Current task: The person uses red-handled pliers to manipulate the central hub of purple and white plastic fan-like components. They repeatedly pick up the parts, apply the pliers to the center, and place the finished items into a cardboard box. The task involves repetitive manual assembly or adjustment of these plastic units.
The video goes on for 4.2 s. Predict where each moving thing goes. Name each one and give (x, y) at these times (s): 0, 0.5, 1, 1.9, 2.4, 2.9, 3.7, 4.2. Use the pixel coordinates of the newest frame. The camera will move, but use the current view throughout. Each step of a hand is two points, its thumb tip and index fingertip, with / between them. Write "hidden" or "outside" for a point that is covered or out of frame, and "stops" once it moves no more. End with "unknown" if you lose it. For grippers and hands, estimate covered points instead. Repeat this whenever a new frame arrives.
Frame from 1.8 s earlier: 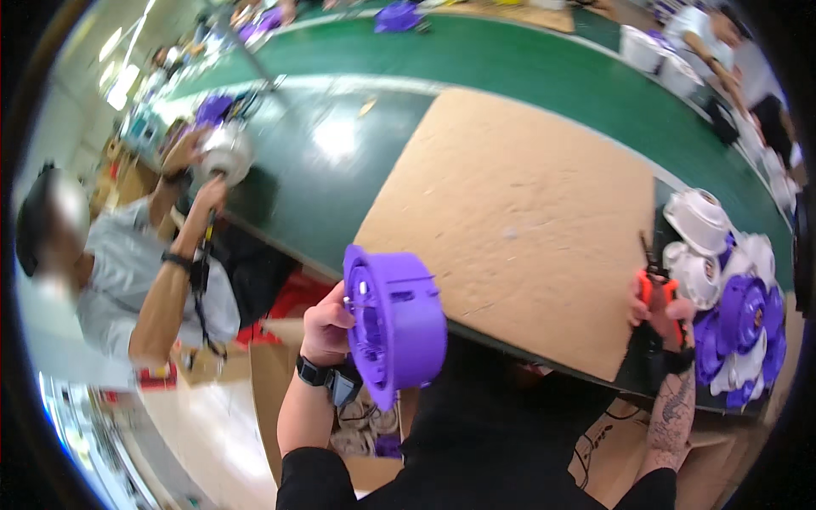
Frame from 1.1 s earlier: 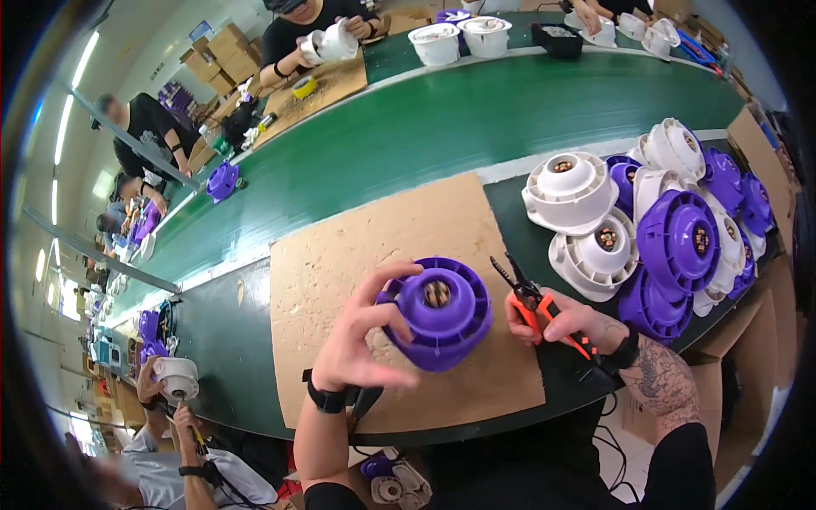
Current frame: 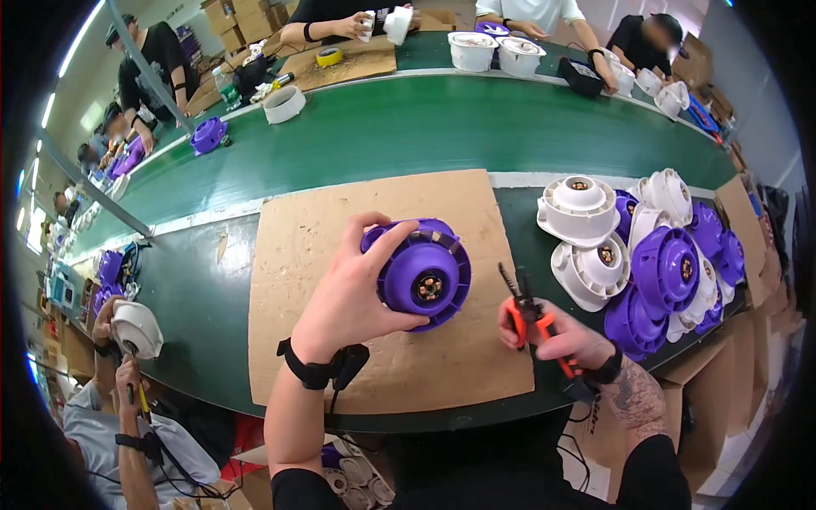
red-handled pliers: (529, 316) (488, 323) (465, 286) (440, 298) (451, 290) (486, 285) (491, 289) (499, 322)
purple plastic fan housing: (418, 274) (410, 270) (399, 289) (403, 292) (407, 285) (423, 274) (419, 275) (430, 243)
left hand: (421, 315)/(416, 227) (415, 311)/(400, 223) (397, 326)/(396, 237) (397, 330)/(399, 239) (416, 314)/(390, 208) (431, 277)/(407, 221) (432, 282)/(401, 220) (443, 291)/(398, 216)
right hand: (540, 356)/(505, 324) (503, 356)/(507, 322) (518, 291)/(500, 264) (478, 270)/(468, 246) (503, 275)/(494, 245) (535, 298)/(522, 264) (532, 329)/(534, 286) (503, 348)/(490, 349)

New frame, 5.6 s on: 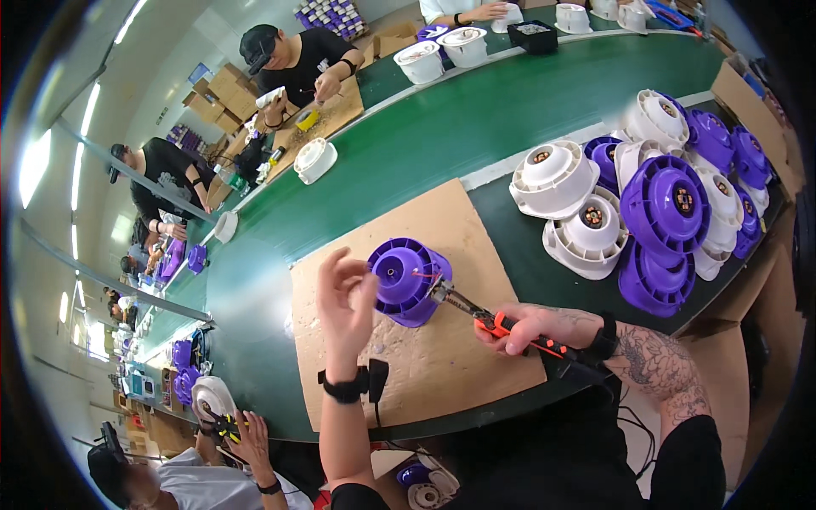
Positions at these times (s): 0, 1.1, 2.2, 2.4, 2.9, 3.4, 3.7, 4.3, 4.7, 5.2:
red-handled pliers: (491, 321) (490, 319) (526, 299) (501, 285) (507, 262) (515, 270) (503, 269) (489, 293) (485, 316) (485, 310)
purple plastic fan housing: (408, 280) (331, 185) (258, 246) stops
purple plastic fan housing: hidden hidden outside outside outside outside outside outside (289, 478) (420, 291)
left hand: (374, 278)/(359, 251) (374, 192)/(353, 184) (440, 495)/(444, 493) (472, 494)/(475, 497) (506, 503)/(508, 509) (498, 497)/outside (493, 504)/outside outside (276, 454)/(289, 432) (366, 244)/(378, 260)
right hand: (504, 350)/(499, 344) (482, 340)/(483, 336) (532, 309)/(512, 305) (514, 279)/(508, 296) (510, 259)/(514, 270) (514, 264)/(515, 274) (507, 266)/(510, 277) (503, 291)/(500, 305) (504, 351)/(485, 330) (503, 339)/(506, 293)

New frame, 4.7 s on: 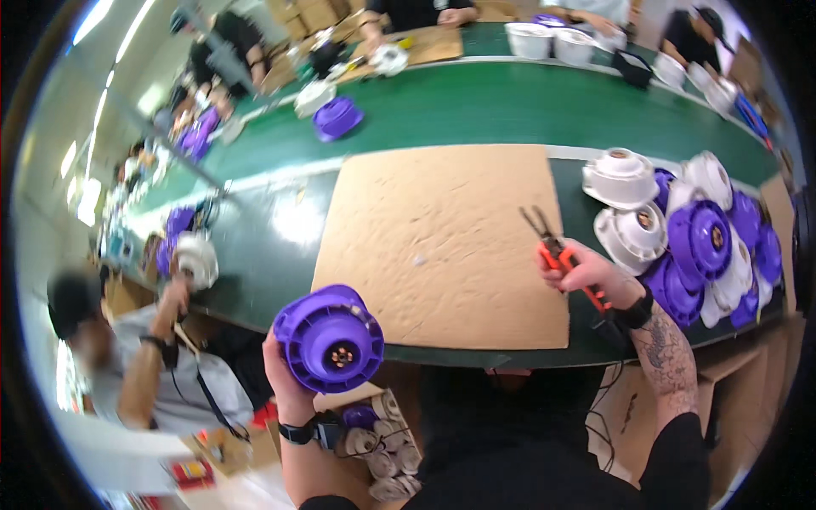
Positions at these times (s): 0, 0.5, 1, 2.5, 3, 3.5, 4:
red-handled pliers: (556, 252) (556, 248) (556, 248) (557, 250) (581, 238) (574, 252) (569, 256)
purple plastic fan housing: (329, 339) (542, 193) (565, 202) (560, 206) (562, 168) (563, 185) (583, 180)
left hand: (277, 326)/(302, 306) (481, 148)/(480, 168) (524, 156)/(507, 167) (527, 158)/(509, 166) (529, 136)/(524, 134) (499, 151)/(500, 149) (519, 179)/(499, 156)
right hand: (563, 288)/(547, 267) (560, 280)/(575, 244) (563, 281)/(577, 247) (561, 285)/(577, 256) (582, 258)/(578, 277) (575, 264)/(570, 279) (565, 274)/(570, 290)

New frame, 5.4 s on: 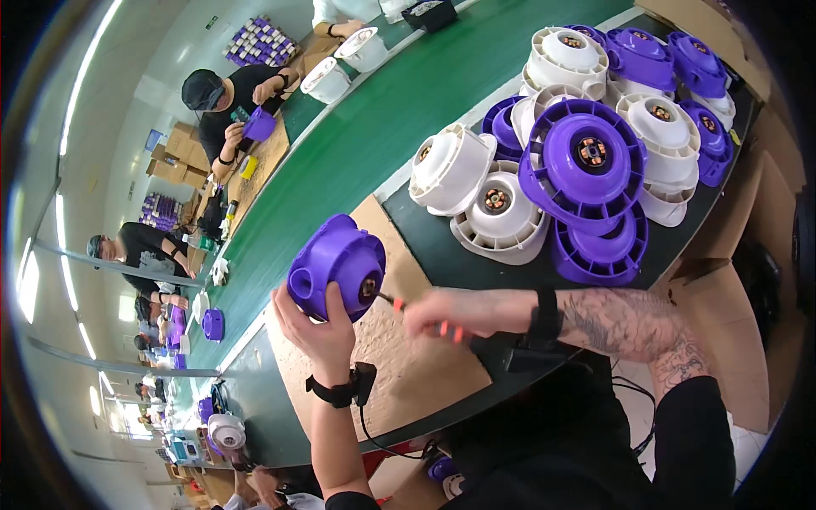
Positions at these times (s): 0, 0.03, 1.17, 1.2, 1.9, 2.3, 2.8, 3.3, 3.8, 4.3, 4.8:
red-handled pliers: (411, 311) (415, 305) (412, 336) (410, 339) (415, 334) (412, 335) (413, 337) (414, 337) (413, 330) (418, 328) (417, 322)
purple plastic fan housing: (337, 270) (334, 266) (329, 302) (329, 304) (331, 312) (319, 303) (323, 308) (316, 321) (323, 300) (326, 291) (334, 263)
left hand: (327, 283)/(294, 275) (324, 284)/(292, 275) (334, 339)/(291, 318) (335, 341)/(291, 320) (357, 346)/(283, 321) (349, 348)/(294, 328) (359, 347)/(314, 324) (366, 346)/(342, 328) (344, 340)/(277, 317) (347, 327)/(264, 279) (319, 330)/(268, 305)
right hand: (401, 325)/(421, 336) (403, 320)/(421, 335) (410, 361)/(440, 367) (410, 364)/(441, 368) (421, 367)/(442, 327) (414, 371)/(442, 352) (414, 374)/(441, 356) (416, 373)/(439, 352) (415, 360)/(434, 347) (417, 362)/(443, 340) (410, 350)/(434, 344)

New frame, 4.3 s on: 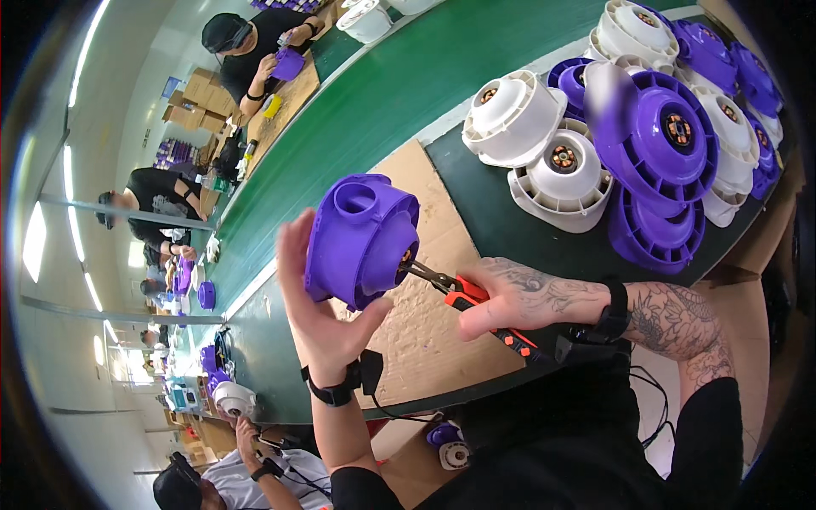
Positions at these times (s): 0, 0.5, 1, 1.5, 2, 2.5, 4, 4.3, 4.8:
red-handled pliers: (462, 292) (463, 285) (464, 290) (462, 295) (459, 287) (455, 289) (451, 293) (458, 309) (462, 302)
purple plastic fan housing: (362, 241) (373, 209) (362, 226) (367, 252) (371, 234) (368, 239) (355, 260) (357, 259) (346, 253)
left hand: (382, 286)/(287, 222) (345, 286)/(286, 254) (396, 300)/(351, 257) (376, 301)/(327, 260) (380, 242)/(330, 231) (371, 245)/(326, 238) (382, 317)/(310, 291) (380, 313)/(316, 283) (379, 309)/(348, 281)
right hand: (459, 332)/(486, 309) (456, 318)/(478, 313) (457, 321)/(477, 319) (457, 328)/(482, 317) (454, 316)/(480, 328) (455, 317)/(475, 313) (466, 331)/(475, 280) (456, 331)/(472, 335) (463, 342)/(480, 331)

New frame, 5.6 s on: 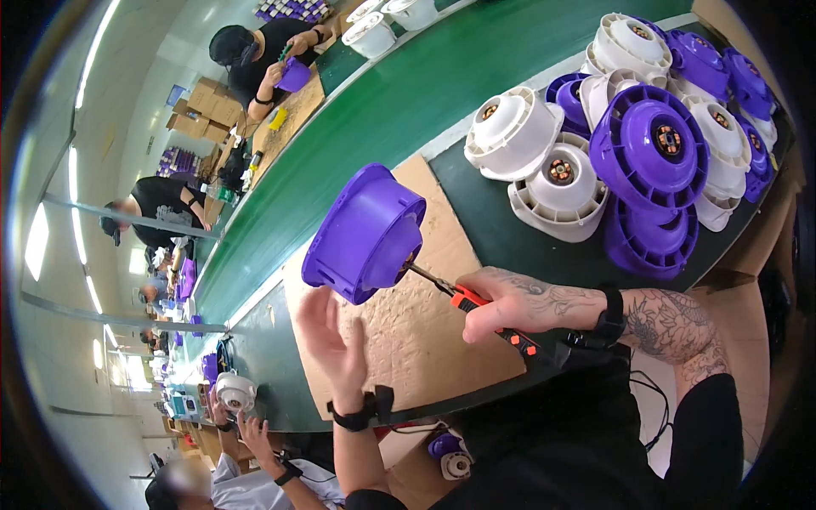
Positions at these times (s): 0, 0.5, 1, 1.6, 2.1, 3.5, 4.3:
red-handled pliers: (467, 298) (471, 305) (467, 309) stops
purple plastic fan housing: (365, 235) (350, 252) (357, 263) (360, 274) (363, 265) (356, 271) (360, 250)
left hand: (360, 319)/(314, 289) (389, 318)/(374, 295) (371, 307)/(310, 276) (372, 310)/(300, 268) (355, 327)/(274, 268) (372, 306)/(316, 280) (374, 315)/(298, 285)
right hand: (463, 332)/(488, 313) (470, 345)/(486, 323) (469, 349)/(485, 321) (471, 356)/(486, 324) (471, 350)/(488, 315) (461, 337)/(472, 340) (470, 349)/(477, 342)

